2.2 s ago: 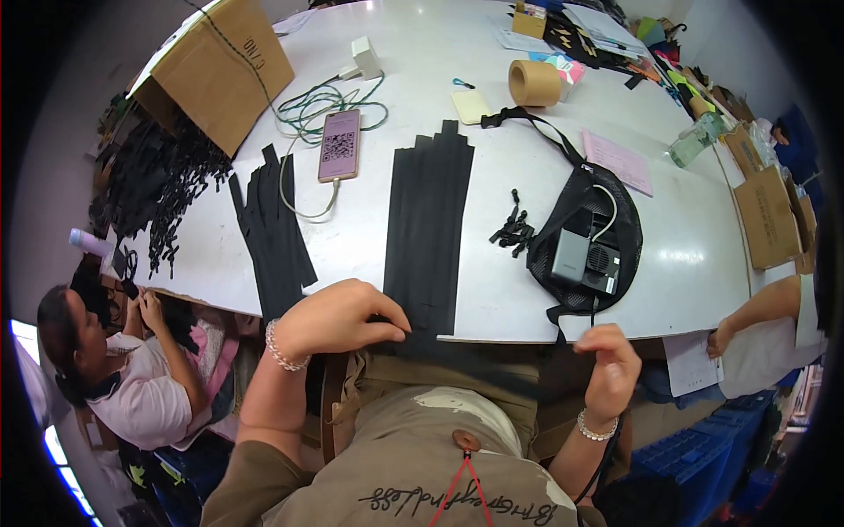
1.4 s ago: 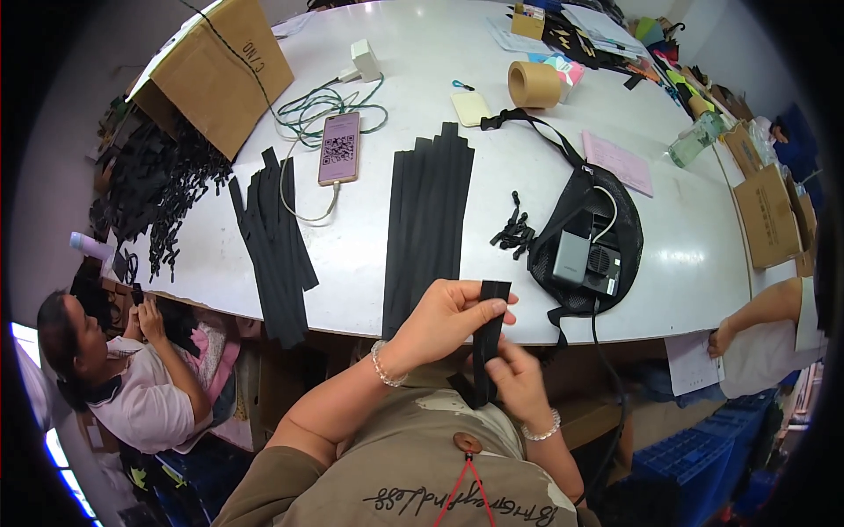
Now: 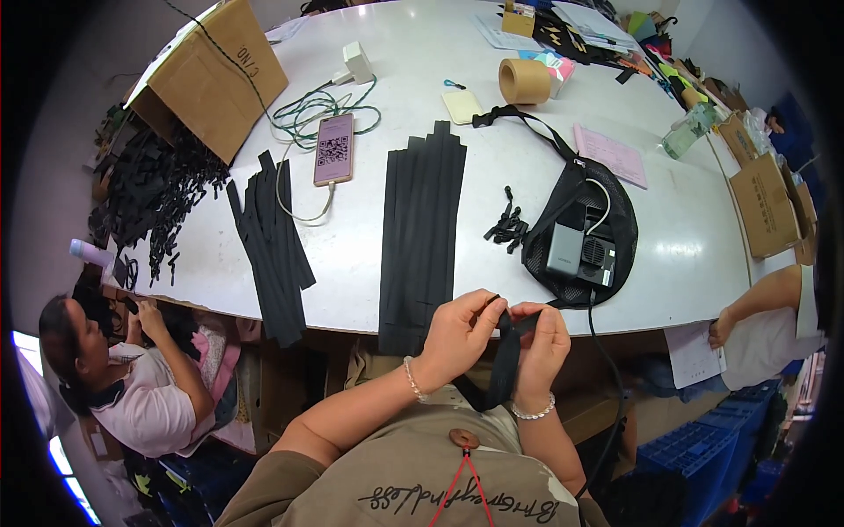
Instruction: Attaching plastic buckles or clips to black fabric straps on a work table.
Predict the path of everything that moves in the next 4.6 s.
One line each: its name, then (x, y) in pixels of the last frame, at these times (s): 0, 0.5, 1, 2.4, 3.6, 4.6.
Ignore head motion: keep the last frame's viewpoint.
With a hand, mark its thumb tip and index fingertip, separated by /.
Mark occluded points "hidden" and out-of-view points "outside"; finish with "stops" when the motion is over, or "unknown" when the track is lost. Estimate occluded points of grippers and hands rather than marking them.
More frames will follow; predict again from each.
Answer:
black zipper strap: (501, 375) (490, 369) (514, 381) (514, 394) (508, 395) (465, 381)
small black zipper slider: (508, 192) (508, 192) (507, 196) (506, 325) (502, 329) (490, 308)
left hand: (505, 304)/(501, 315) (516, 282)/(508, 285) (497, 195)/(504, 191) (497, 325)/(511, 319) (498, 334)/(513, 324) (488, 311)/(500, 301)
right hand: (552, 310)/(528, 320) (517, 320)/(529, 316) (518, 328)/(519, 323) (510, 339)/(501, 345) (509, 341)/(504, 354) (512, 329)/(495, 335)

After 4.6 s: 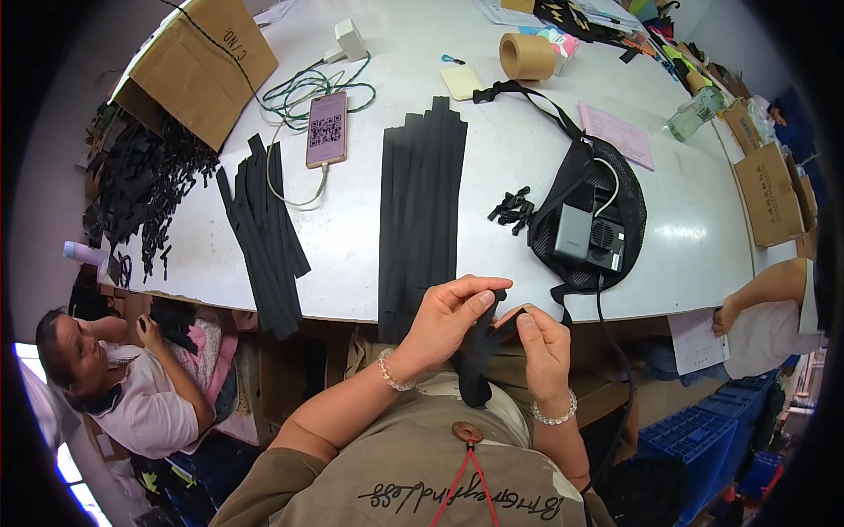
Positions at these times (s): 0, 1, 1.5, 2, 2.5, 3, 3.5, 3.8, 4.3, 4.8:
black zipper strap: (472, 372) (482, 377) (483, 376) (487, 372) (490, 385) (485, 387) (484, 389) (478, 381) (484, 387) (484, 388)
small black zipper slider: (500, 295) (505, 321) (501, 317) (495, 311) (500, 323) (499, 330) (497, 334) (494, 325) (495, 334) (494, 334)
left hand: (495, 297)/(508, 286) (503, 338)/(505, 305) (504, 331)/(510, 306) (486, 315)/(499, 299) (490, 322)/(505, 317) (493, 327)/(506, 327) (488, 331)/(502, 331) (482, 324)/(498, 322) (484, 328)/(499, 329) (484, 325)/(497, 329)
right hand: (521, 316)/(502, 322) (515, 322)/(514, 316) (508, 322)/(512, 316) (508, 320)/(506, 326) (514, 338)/(519, 355) (505, 345)/(515, 359) (504, 347)/(513, 358) (501, 339)/(508, 348) (502, 347)/(512, 352) (502, 348)/(513, 354)

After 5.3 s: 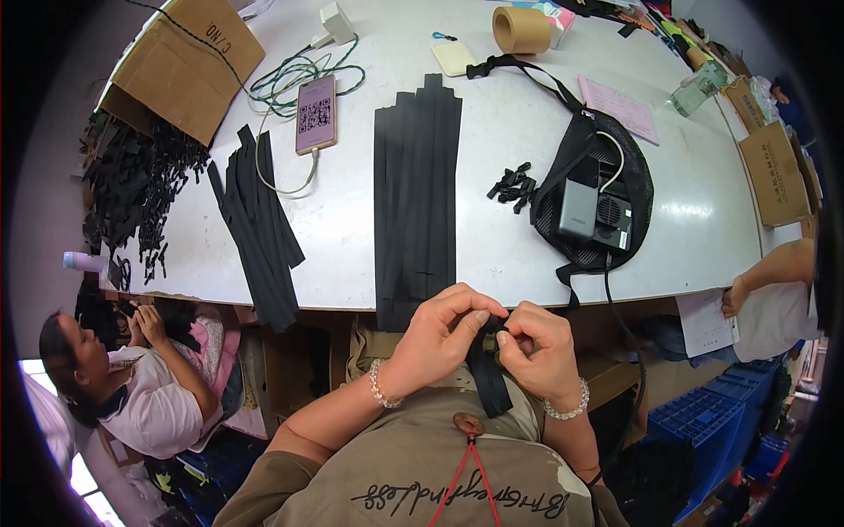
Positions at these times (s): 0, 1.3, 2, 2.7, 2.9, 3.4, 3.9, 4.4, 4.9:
small black zipper slider: (494, 323) (498, 310) (496, 314) (495, 315) (495, 316) (496, 319) (490, 312) (498, 304) (490, 303)
left hand: (485, 314)/(498, 316) (485, 308)/(498, 303) (488, 310)/(501, 307) (490, 309)/(499, 308) (489, 311)/(499, 310) (488, 315)/(496, 312) (481, 315)/(491, 305) (490, 325)/(491, 298) (495, 327)/(483, 297)
right hand: (504, 337)/(515, 341) (507, 319)/(510, 335) (506, 327)/(511, 341) (505, 329)/(513, 340) (503, 330)/(511, 341) (502, 327)/(508, 338) (500, 319)/(499, 327) (513, 311)/(508, 300) (497, 325)/(497, 311)

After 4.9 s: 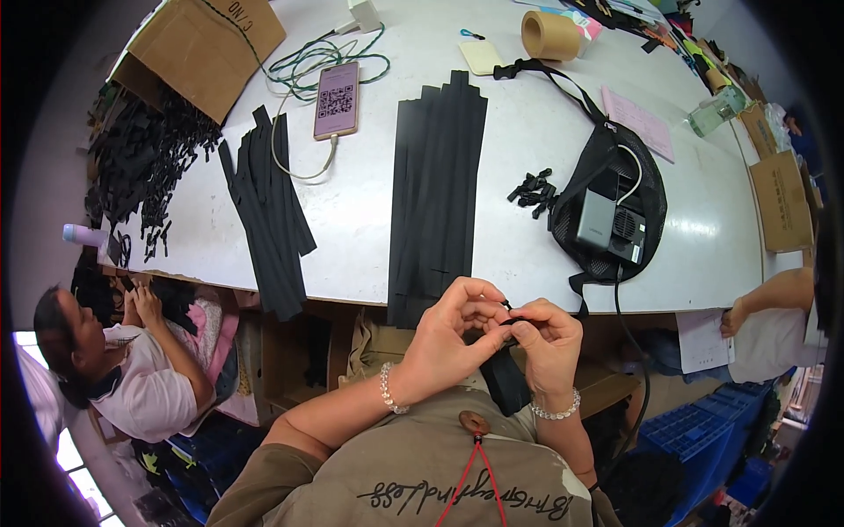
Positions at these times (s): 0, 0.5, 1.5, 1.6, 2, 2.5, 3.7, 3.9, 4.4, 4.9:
black zipper strap: (505, 377) (506, 377) (503, 378) (503, 378) (503, 379) (501, 379) (501, 375) (498, 376) (484, 369) (490, 375)
small black zipper slider: (506, 306) (513, 312) (505, 313) (504, 312) (514, 321) (505, 314) (509, 321) (507, 317) (500, 307) (504, 319)
left hand: (509, 331)/(499, 300) (510, 335)/(506, 308) (504, 332)/(503, 324) unknown
right hand: (511, 328)/(512, 315) (531, 319)/(522, 308) (522, 330)/(522, 314) (519, 330)/(520, 314) (522, 328)/(524, 314) (522, 325)/(519, 311) (520, 326)/(519, 315) (520, 325)/(518, 313) (516, 317)/(514, 311) (513, 324)/(505, 328)

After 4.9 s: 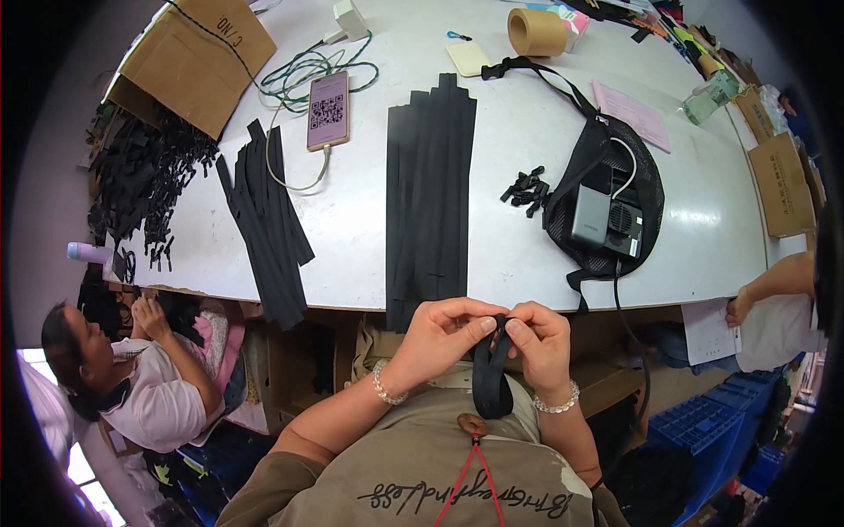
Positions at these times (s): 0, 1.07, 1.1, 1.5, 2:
black zipper strap: (489, 377) (509, 371) stops

